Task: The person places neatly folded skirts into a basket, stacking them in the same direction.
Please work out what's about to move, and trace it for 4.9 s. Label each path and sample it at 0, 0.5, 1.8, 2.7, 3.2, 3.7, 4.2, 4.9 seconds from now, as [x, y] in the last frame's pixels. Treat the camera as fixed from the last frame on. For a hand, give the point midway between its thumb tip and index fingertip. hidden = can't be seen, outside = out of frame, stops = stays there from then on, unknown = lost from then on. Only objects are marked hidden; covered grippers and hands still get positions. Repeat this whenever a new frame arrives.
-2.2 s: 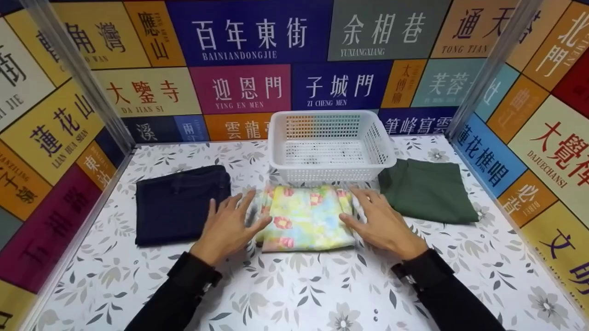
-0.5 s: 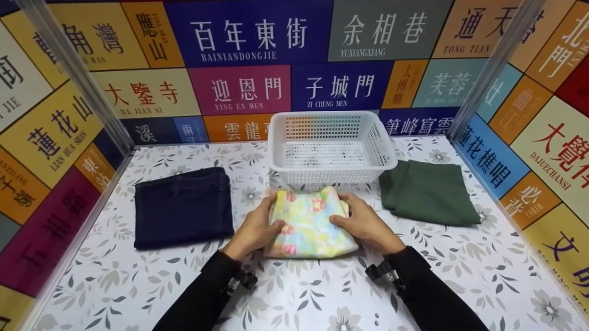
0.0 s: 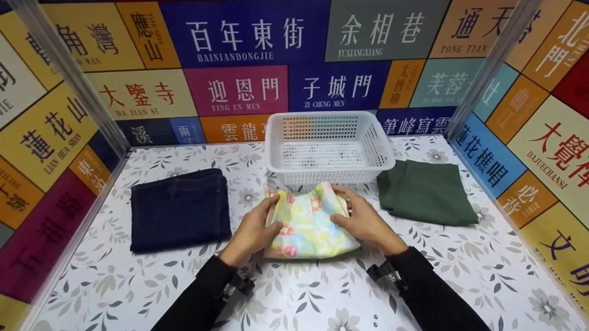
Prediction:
yellow floral folded skirt: [310, 222] [313, 215] [321, 163] [319, 140] [322, 153] stops
left hand: [286, 204] [288, 197] [297, 149] [297, 137] [304, 144] [302, 158] [289, 176] [311, 196]
right hand: [336, 197] [341, 191] [357, 138] [347, 129] [351, 137] [358, 144] [376, 161] [398, 188]

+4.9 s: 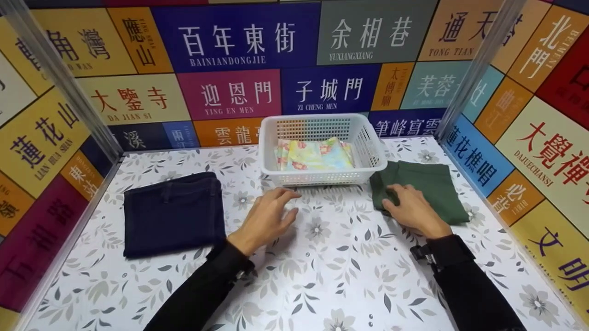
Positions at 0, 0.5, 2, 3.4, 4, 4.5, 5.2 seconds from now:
dark green folded skirt: [421, 191] [415, 198] [376, 220] [321, 221] [322, 222] [326, 223] [323, 229]
left hand: [305, 198] [330, 202] [339, 237] [291, 244] [289, 218] [294, 211] [303, 215]
right hand: [390, 189] [385, 202] [360, 222] [316, 223] [352, 200] [361, 198] [353, 202]

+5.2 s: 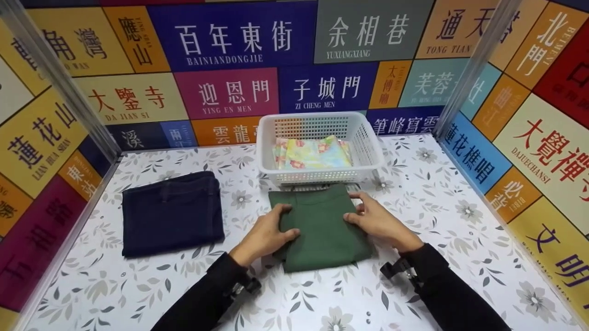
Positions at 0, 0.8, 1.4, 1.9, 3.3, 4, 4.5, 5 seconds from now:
dark green folded skirt: [321, 227] [314, 227] [313, 219] [315, 212] [314, 151] [311, 133] [309, 148] [307, 150]
left hand: [301, 214] [300, 217] [300, 209] [300, 200] [295, 145] [295, 127] [289, 144] [277, 159]
right hand: [351, 200] [339, 207] [340, 202] [342, 195] [344, 138] [340, 122] [343, 133] [346, 146]

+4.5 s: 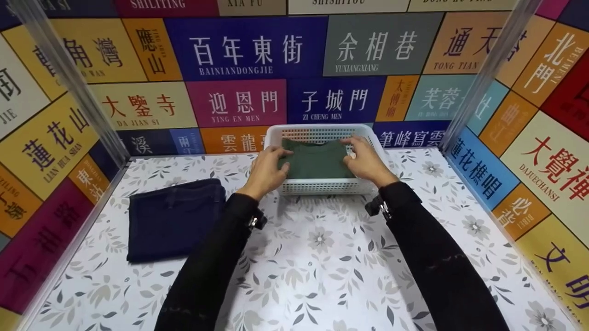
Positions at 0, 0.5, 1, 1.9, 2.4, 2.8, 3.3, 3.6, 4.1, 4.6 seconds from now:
navy denim folded skirt: [176, 220] [176, 220] [176, 220] [179, 219] [188, 222] [200, 226] [220, 233] [233, 239] [253, 243] [280, 243]
left hand: [296, 154] [284, 169] [254, 187] [179, 207] [188, 209] [200, 211] [219, 216] [232, 221] [248, 225] [271, 228]
right hand: [350, 145] [353, 158] [351, 180] [318, 203] [300, 209] [284, 216] [272, 226] [268, 231] [286, 236] [315, 234]

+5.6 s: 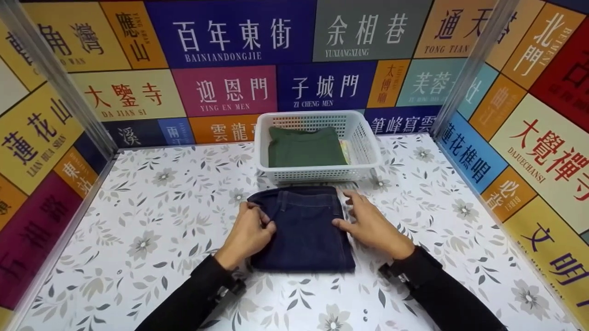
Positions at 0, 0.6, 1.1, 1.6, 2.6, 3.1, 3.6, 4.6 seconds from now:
navy denim folded skirt: [301, 229] [300, 231] [304, 230] [306, 225] [310, 177] [311, 154] [311, 142] [309, 145]
left hand: [274, 221] [278, 218] [285, 211] [288, 214] [289, 165] [289, 142] [289, 132] [284, 141]
right hand: [344, 201] [336, 210] [338, 200] [337, 205] [345, 158] [344, 135] [343, 123] [345, 132]

